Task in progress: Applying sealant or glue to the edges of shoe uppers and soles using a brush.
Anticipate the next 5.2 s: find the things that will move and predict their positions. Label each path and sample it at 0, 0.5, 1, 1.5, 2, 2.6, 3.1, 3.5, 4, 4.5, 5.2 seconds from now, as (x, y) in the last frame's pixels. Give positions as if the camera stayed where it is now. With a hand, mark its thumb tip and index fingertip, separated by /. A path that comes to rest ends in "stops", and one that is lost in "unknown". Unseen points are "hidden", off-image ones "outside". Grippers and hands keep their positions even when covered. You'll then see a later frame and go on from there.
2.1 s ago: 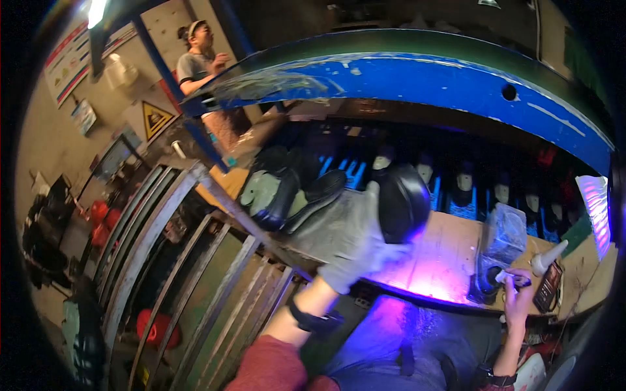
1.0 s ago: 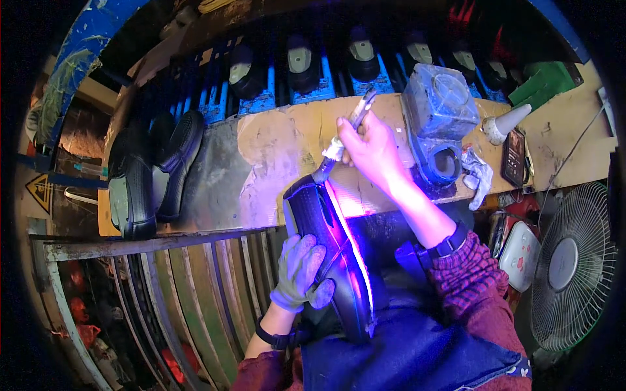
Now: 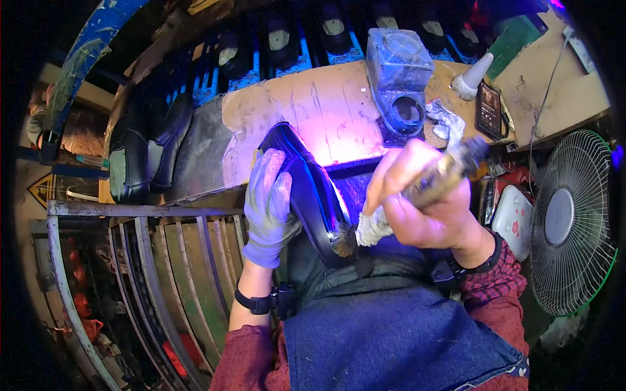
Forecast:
glue brush with cloth-wrapped handle: (411, 198) (407, 164) (380, 118) (440, 103) (399, 147) (350, 138) (292, 167) (282, 178) (331, 83) (409, 101) (412, 101)
black shoe upper on a last: (308, 194) (292, 170) (311, 186) (305, 183) (314, 174) (313, 175) (285, 117) (254, 233) (244, 169) (205, 57) (214, 66)
black shoe upper on a last: (135, 159) (135, 159) (135, 159) (135, 159) (135, 159) (135, 159) (135, 159) (135, 159) (135, 159) (135, 159) (118, 151)
left hand: (293, 186)/(286, 168) (308, 216)/(293, 160) (321, 236)/(326, 173) (263, 163)/(311, 156) (302, 185)/(296, 177) (294, 182)/(310, 175) (263, 179)/(296, 165) (248, 192)/(261, 170) (238, 171)/(262, 154) (220, 52)/(195, 54) (139, 123)/(109, 131)
right hand: (372, 207)/(388, 203) (378, 178)/(397, 172) (359, 116)/(364, 115) (430, 96)/(434, 101) (402, 133)/(403, 136) (332, 142)/(344, 145) (297, 208)/(294, 163) (300, 183)/(293, 155) (346, 91)/(332, 74) (412, 106)/(417, 93) (419, 105)/(422, 92)

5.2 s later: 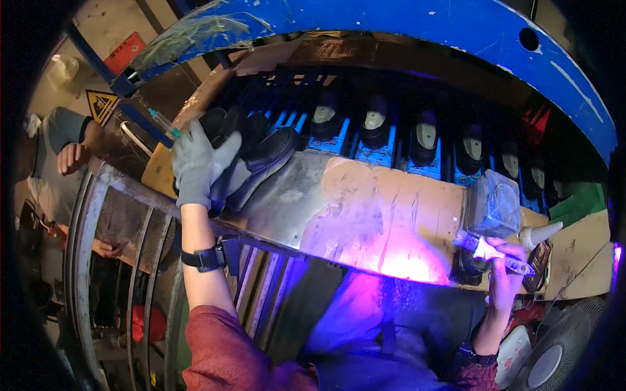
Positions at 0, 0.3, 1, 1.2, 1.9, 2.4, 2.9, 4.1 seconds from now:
glue brush with cloth-wrapped handle: (492, 253) (500, 257) (498, 252) (504, 261) (499, 261) (455, 247) (422, 210) (470, 382)
black shoe upper on a last: (210, 152) (264, 143) (352, 197) (366, 206) (409, 181) (369, 299) (368, 300) (381, 292)
left hand: (243, 135)/(206, 121) (269, 181)/(242, 142) (388, 206)/(392, 155) (356, 213)/(363, 169) (401, 241)/(380, 161) (366, 309)/(365, 276) (363, 319)/(366, 286) (379, 287)/(383, 255)
right hand: (495, 260)/(502, 247) (502, 261)/(505, 250) (493, 249)/(494, 250) (496, 254)/(495, 251) (492, 259)/(498, 252) (464, 237)/(460, 237) (421, 199)/(424, 207) (444, 390)/(467, 371)

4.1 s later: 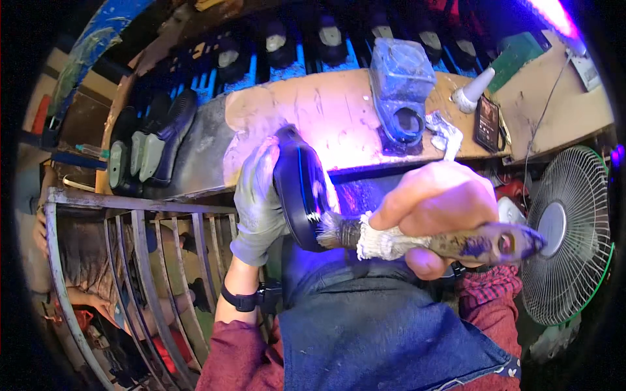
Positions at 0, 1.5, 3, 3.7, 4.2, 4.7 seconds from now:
glue brush with cloth-wrapped handle: (425, 240) (438, 116) (284, 189) (342, 95) (349, 68) (365, 147)
black shoe upper on a last: (303, 191) (302, 184) (282, 122) (254, 176) (296, 171) (281, 164)
left hand: (300, 186)/(276, 147) (281, 201)/(308, 186) (268, 201)/(272, 179) (271, 191)/(282, 180) (314, 221)/(271, 180) (274, 194)/(262, 175)
right hand: (392, 263)/(407, 221) (429, 111)/(432, 113) (305, 225)/(270, 170) (324, 109)/(318, 95) (349, 52)/(347, 59) (361, 137)/(371, 143)

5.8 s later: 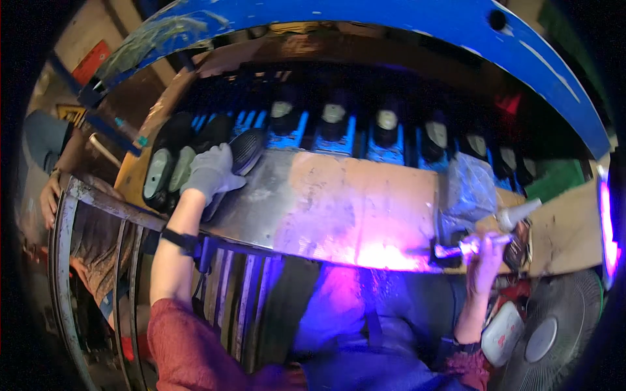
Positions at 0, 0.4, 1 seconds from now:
glue brush with cloth-wrapped handle: (465, 248) (472, 235) (478, 250)
black shoe upper on a last: (238, 164) (278, 203) (355, 269)
left hand: (241, 181)/(222, 147) (259, 229)/(257, 169) (314, 234)/(325, 216)
right hand: (487, 235)/(484, 233) (469, 233)/(472, 228) (475, 245)/(473, 245)

